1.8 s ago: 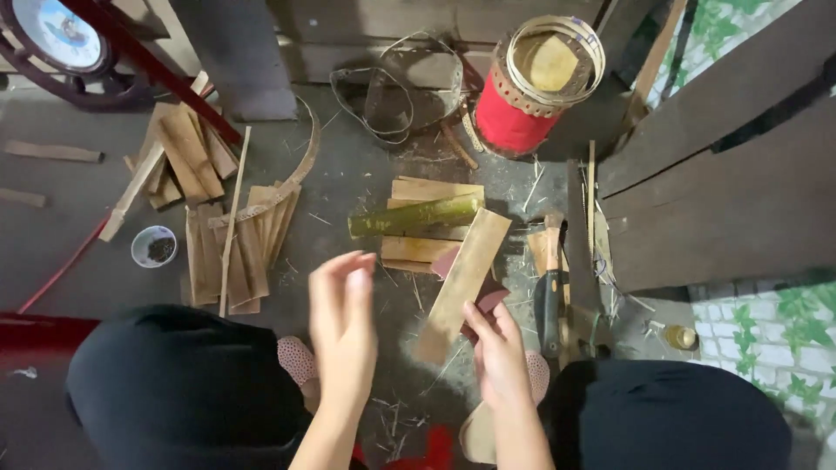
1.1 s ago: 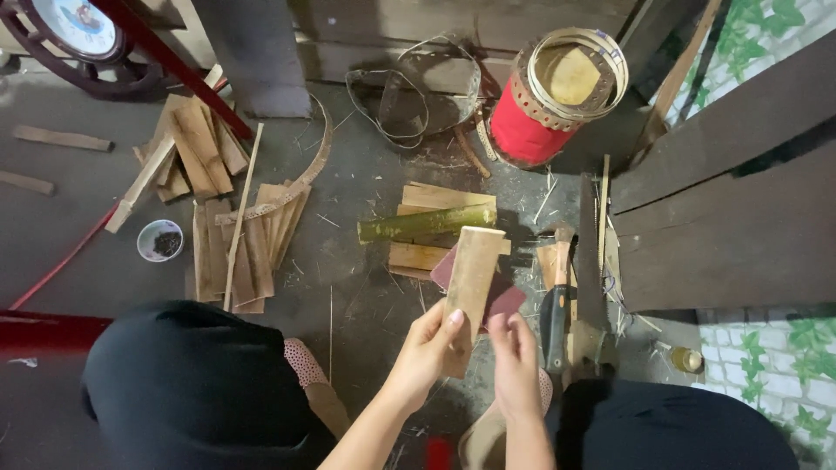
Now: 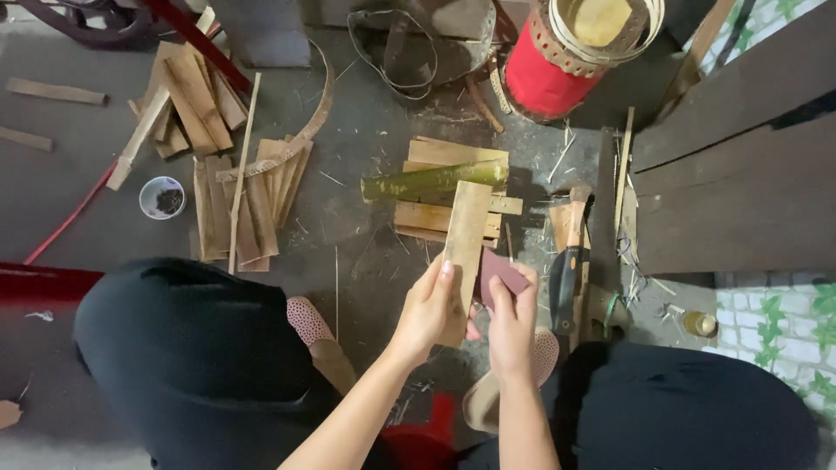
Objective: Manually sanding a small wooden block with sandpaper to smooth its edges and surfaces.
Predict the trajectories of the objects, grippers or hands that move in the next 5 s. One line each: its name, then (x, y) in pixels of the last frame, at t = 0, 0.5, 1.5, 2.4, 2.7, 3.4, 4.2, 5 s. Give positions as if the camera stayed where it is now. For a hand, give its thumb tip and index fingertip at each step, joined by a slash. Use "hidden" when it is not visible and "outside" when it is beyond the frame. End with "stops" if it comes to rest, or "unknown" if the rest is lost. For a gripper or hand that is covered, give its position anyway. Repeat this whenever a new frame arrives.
flat light wooden block: (462, 258) (474, 263) (440, 246) (469, 251) (482, 260) (493, 264) (499, 268) (471, 266)
maroon sandpaper piece: (499, 277) (496, 278) (509, 269) (491, 269) (505, 275) (512, 283) (483, 263) (481, 282)
left hand: (458, 262)/(474, 253) (467, 275)/(475, 252) (423, 250)/(439, 230) (449, 269)/(465, 299) (457, 271)/(477, 302) (471, 287)/(483, 297) (477, 311)/(469, 309) (460, 301)/(458, 310)
right hand: (496, 273)/(499, 265) (491, 267)/(478, 282) (537, 273)/(529, 287) (509, 261)/(502, 253) (498, 267)/(494, 263) (531, 263)/(512, 254) (516, 268)/(506, 269) (490, 254)/(487, 273)

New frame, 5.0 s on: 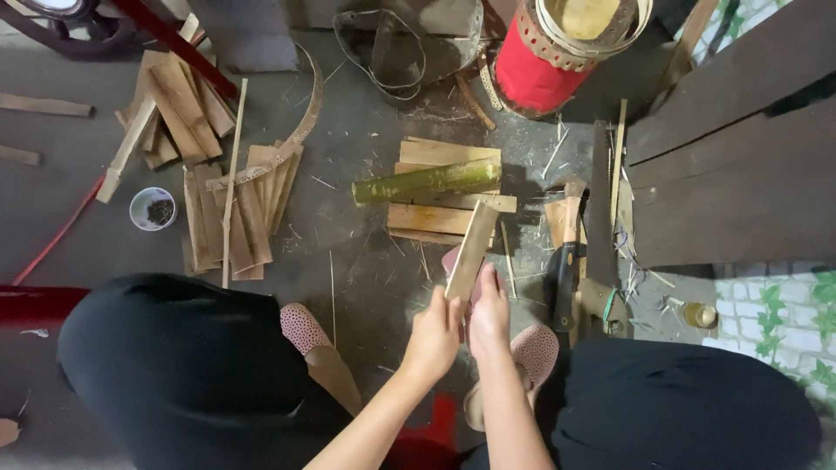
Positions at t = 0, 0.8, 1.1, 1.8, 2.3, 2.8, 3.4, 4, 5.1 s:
flat light wooden block: (468, 264) (468, 257) (474, 261) (460, 265) (470, 248) (466, 243) (447, 237) (493, 266) (471, 257)
maroon sandpaper piece: (478, 279) (479, 283) (485, 284) (464, 289) (480, 283) (478, 272) (495, 265) (499, 289) (477, 295)
left hand: (457, 299)/(455, 308) (460, 294)/(457, 306) (462, 299)/(457, 308) (443, 304)/(438, 304) (458, 296)/(451, 292) (457, 287)/(454, 292) (433, 274)/(449, 270) (474, 304)/(476, 314) (462, 300)/(459, 300)
right hand: (485, 250)/(485, 269) (485, 268)/(481, 278) (485, 271)/(480, 276) (473, 278)/(460, 293) (491, 276)/(467, 283) (487, 273)/(467, 283) (506, 248)/(507, 267) (519, 278)/(506, 264) (495, 283)/(470, 283)

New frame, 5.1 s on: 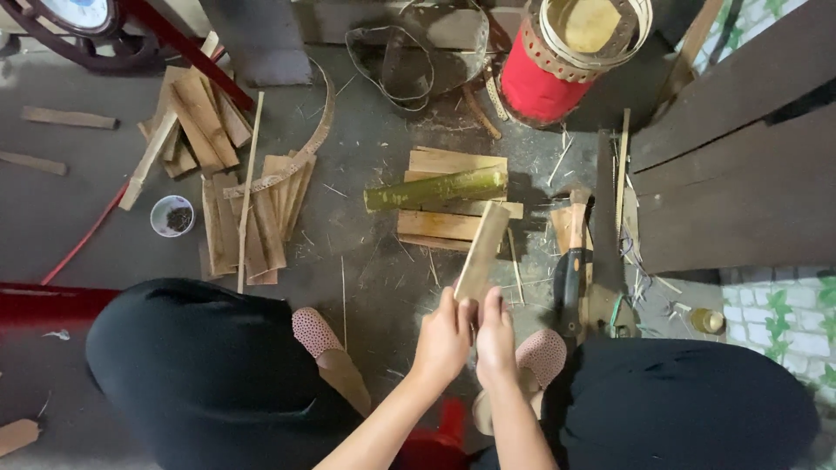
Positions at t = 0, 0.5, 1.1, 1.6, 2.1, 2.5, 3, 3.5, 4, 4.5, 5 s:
flat light wooden block: (477, 265) (486, 270) (482, 270) (484, 272) (481, 271) (491, 278) (461, 256) (490, 277) (494, 281) (502, 288) (478, 268)
maroon sandpaper piece: (483, 303) (465, 274) (486, 298) (486, 299) (488, 297) (470, 278) (502, 281) (509, 294) (487, 270) (488, 269) (486, 291)
left hand: (469, 307)/(466, 307) (467, 312)/(460, 308) (466, 309)/(467, 326) (463, 317)/(457, 316) (465, 310)/(467, 316) (469, 320)/(460, 316) (447, 288)/(459, 281) (468, 310)/(474, 325) (472, 318)/(467, 319) (473, 319)/(467, 323) (464, 305)/(459, 313)
right hand: (501, 290)/(476, 290) (497, 287)/(472, 290) (504, 273)/(489, 281) (503, 283)/(482, 290) (509, 280)/(485, 280) (500, 272)/(481, 282) (526, 269)/(528, 241) (536, 269)/(524, 243) (530, 270)/(509, 264) (526, 270)/(503, 266) (509, 271)/(485, 275)

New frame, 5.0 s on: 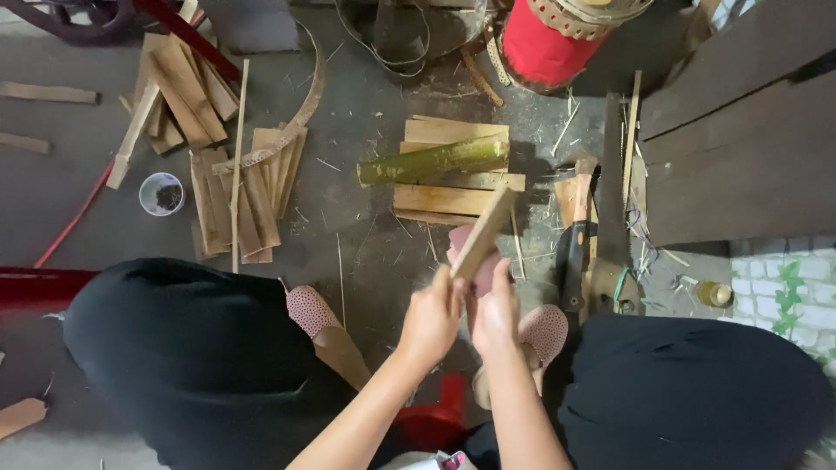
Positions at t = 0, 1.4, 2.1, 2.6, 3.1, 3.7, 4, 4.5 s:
flat light wooden block: (475, 244) (480, 245) (487, 256) (480, 253) (488, 260) (479, 261) (496, 275) (493, 269)
maroon sandpaper piece: (483, 268) (504, 271) (504, 267) (471, 250) (477, 245) (515, 265) (509, 273) (511, 276)
left hand: (460, 282)/(456, 290) (455, 275)/(472, 281) (478, 297)/(474, 308) (469, 289)/(465, 299) (467, 289)/(464, 308) (457, 280)/(478, 280) (467, 288)/(488, 299) (477, 296)/(488, 295)
right hand: (507, 246)/(483, 251) (520, 250)/(519, 244) (526, 247)/(508, 240) (494, 249)/(486, 256) (516, 247)/(505, 247) (544, 249)/(527, 243) (532, 249)/(524, 249) (534, 251)/(521, 247)

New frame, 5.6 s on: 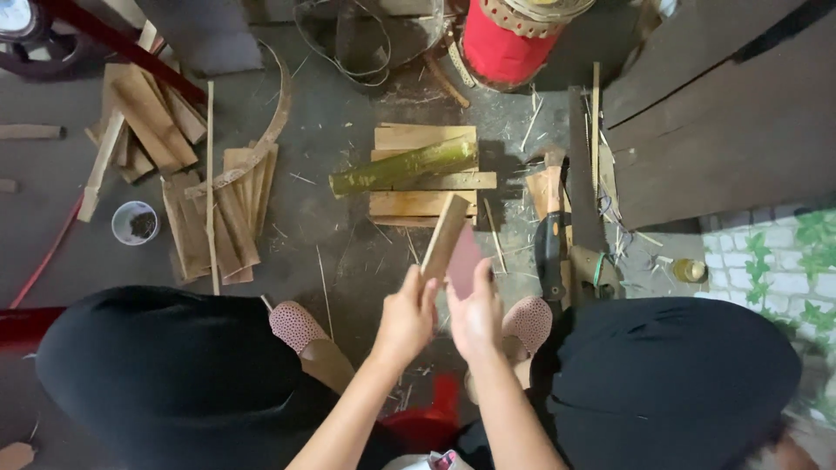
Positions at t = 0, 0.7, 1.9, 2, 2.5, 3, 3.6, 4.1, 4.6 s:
flat light wooden block: (439, 248) (473, 274) (446, 277) (451, 277) (457, 280) (449, 278) (455, 276) (444, 277) (466, 267)
maroon sandpaper piece: (464, 261) (470, 241) (489, 263) (490, 262) (480, 277) (462, 268) (478, 274) (466, 272) (471, 219)
left hand: (443, 289)/(439, 294) (449, 300)/(445, 303) (451, 294)/(460, 278) (450, 298)/(457, 282) (444, 307)/(441, 312) (442, 317)/(440, 315) (447, 305)/(455, 314) (444, 306)/(453, 309) (453, 304)/(461, 324)
right hand: (491, 240)/(488, 252) (505, 243)/(501, 246) (504, 239)/(497, 236) (509, 238)/(499, 234) (506, 249)/(489, 246) (483, 228)/(467, 226) (491, 243)/(480, 236) (469, 242)/(450, 232) (509, 210)/(497, 207)

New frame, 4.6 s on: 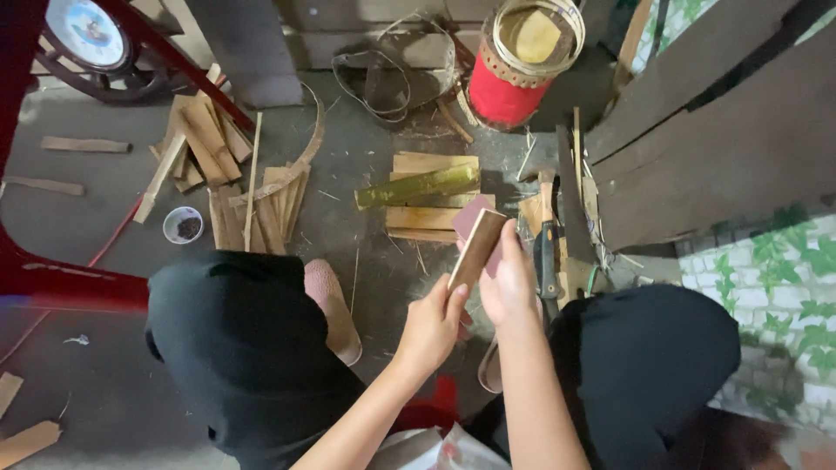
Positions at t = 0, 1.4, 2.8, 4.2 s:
flat light wooden block: (472, 258) (473, 242) (467, 246) (472, 253)
maroon sandpaper piece: (475, 222) (493, 238) (493, 216) (500, 228)
left hand: (461, 287)/(466, 306) (459, 263)/(462, 274) (457, 265)/(446, 262) (460, 271)/(454, 273)
right hand: (506, 214)/(497, 215) (517, 229)/(495, 227) (502, 220)/(493, 226) (515, 220)/(504, 220)

